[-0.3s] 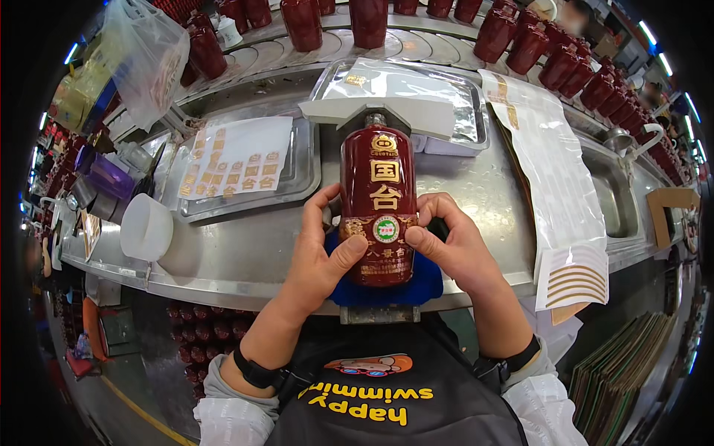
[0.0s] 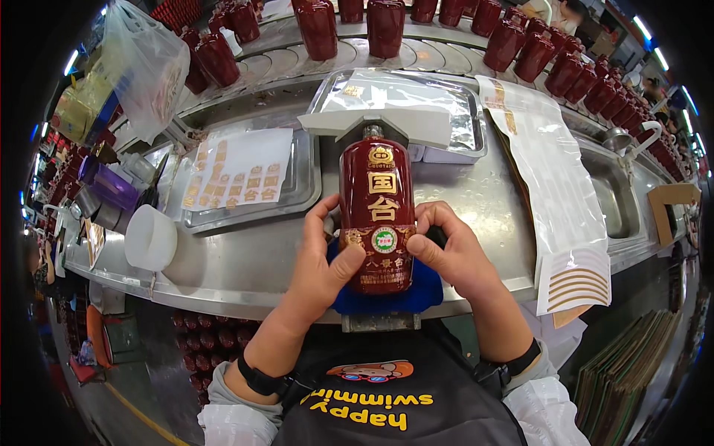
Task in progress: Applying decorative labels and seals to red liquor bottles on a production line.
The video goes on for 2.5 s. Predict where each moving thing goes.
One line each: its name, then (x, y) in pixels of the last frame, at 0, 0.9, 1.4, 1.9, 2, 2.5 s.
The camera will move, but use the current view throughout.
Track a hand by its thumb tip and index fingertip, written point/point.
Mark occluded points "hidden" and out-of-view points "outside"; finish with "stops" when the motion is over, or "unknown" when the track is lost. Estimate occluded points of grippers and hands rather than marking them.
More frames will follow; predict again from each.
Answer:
left hand: (366, 250)/(338, 201) (371, 269)/(339, 194) stops
right hand: (403, 245)/(421, 235) (403, 254)/(421, 232) (403, 269)/(422, 235) (416, 271)/(427, 223) (419, 290)/(421, 240) unknown

